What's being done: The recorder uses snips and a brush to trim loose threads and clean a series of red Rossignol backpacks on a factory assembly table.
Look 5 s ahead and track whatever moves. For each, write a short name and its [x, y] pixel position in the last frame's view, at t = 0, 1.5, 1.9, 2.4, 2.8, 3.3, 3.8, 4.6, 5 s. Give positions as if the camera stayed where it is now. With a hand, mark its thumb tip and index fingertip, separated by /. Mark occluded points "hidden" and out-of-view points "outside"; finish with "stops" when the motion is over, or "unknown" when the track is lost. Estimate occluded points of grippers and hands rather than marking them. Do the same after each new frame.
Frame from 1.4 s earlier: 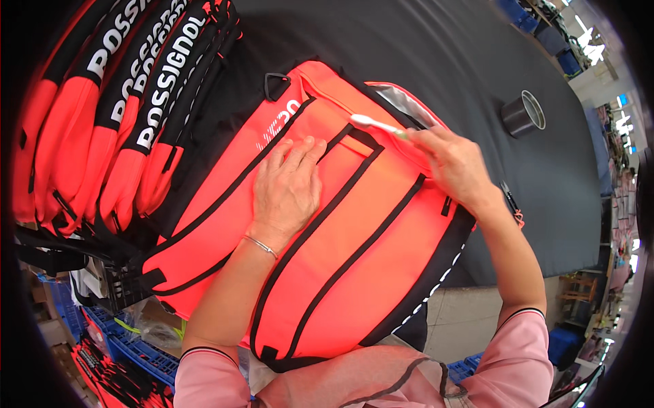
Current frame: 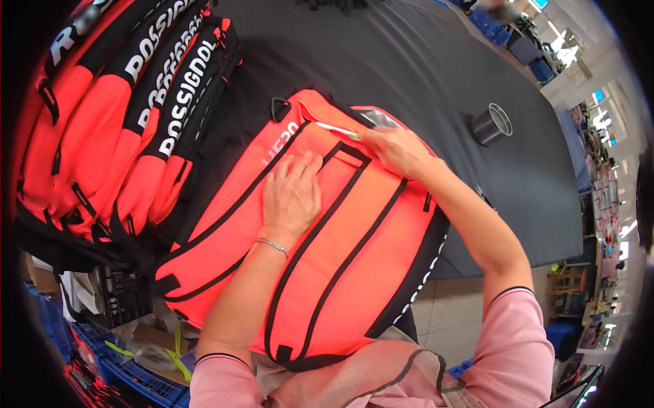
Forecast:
red Rossignol backpack: [307, 233] [300, 218] [313, 227] [487, 168] [410, 74] [341, 147] [354, 121] hidden [93, 80]
green and white toothbrush: [345, 133] [525, 200] [519, 215] stops
left hand: [313, 180]/[316, 158] [250, 151]/[242, 127] [256, 187]/[209, 161] [223, 29]/[209, 25] outside [242, 181]/[233, 164] [277, 101]/[280, 107] unknown
right hand: [373, 146]/[365, 140] [510, 205]/[509, 197] [391, 287]/[389, 281] [577, 255]/[578, 245] [546, 134]/[541, 132] [421, 151]/[446, 133] [444, 150]/[453, 128] unknown

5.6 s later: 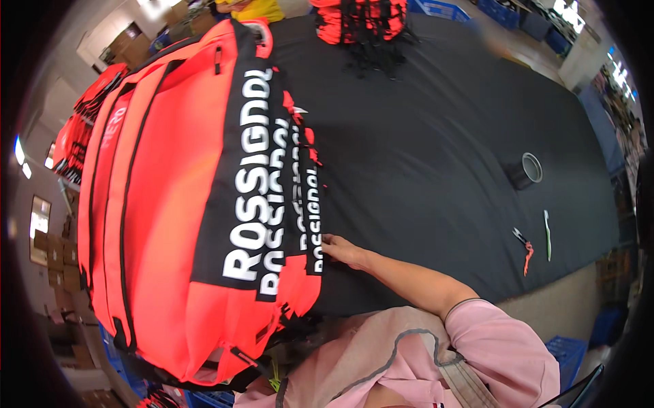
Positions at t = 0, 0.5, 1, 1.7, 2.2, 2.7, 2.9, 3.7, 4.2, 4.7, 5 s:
red Rossignol backpack: [174, 199] [166, 186] [281, 114] [430, 8] hidden hidden hidden hidden hidden hidden hidden
stack of red backpacks: [291, 214] [292, 220] [350, 151] [437, 55] [432, 32] [446, 29] [452, 28] [476, 23] stops
green and white toothbrush: [548, 235] [548, 235] [548, 235] [548, 235] [548, 235] [548, 235] [548, 235] [548, 235] [535, 251] [528, 266] [528, 266]
thread snips with orange cord: [522, 239] [522, 239] [522, 239] [522, 239] [522, 239] [522, 239] [520, 246] [510, 275] stops
left hand: [170, 186]/[187, 172] [219, 179]/[236, 170] [290, 96]/[305, 92] [353, 107]/[353, 111] [388, 141]/[378, 130] [422, 184]/[423, 173] [400, 169]/[394, 158] [422, 169]/[421, 157] [471, 224]/[476, 216] [457, 223]/[459, 214] [460, 220]/[460, 211]
right hand: [310, 243]/[314, 243] [321, 246]/[326, 243] [403, 196]/[402, 195] [392, 103]/[437, 66] [409, 50]/[441, 25] [430, 59]/[448, 38] [408, 105]/[411, 97] [514, 285]/[520, 278] [547, 245]/[552, 238] [551, 209]/[557, 201] [575, 242]/[576, 245]

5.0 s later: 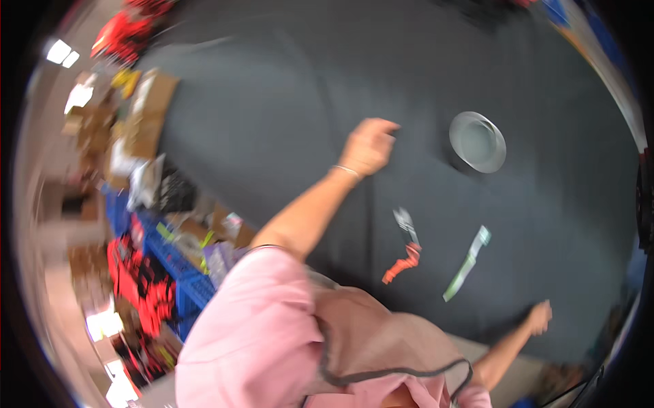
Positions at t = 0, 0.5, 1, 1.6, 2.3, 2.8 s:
green and white toothbrush: [467, 263] [461, 250] [461, 259] [461, 259] [405, 232] hidden
thread snips with orange cord: [408, 228] [408, 228] [394, 228] [357, 217] [358, 213] hidden
round metal cup: [476, 143] [476, 143] [458, 147] [403, 179] [382, 174] hidden
left hand: [376, 137]/[380, 128] [455, 181]/[431, 102] [453, 175]/[441, 119] [402, 210]/[399, 152] [341, 195]/[334, 150] [450, 280]/[465, 265]
right hand: [542, 287]/[542, 292] [456, 267]/[469, 257] [387, 242]/[399, 228] [345, 235]/[360, 224] [383, 245]/[403, 236] [453, 300]/[464, 294]

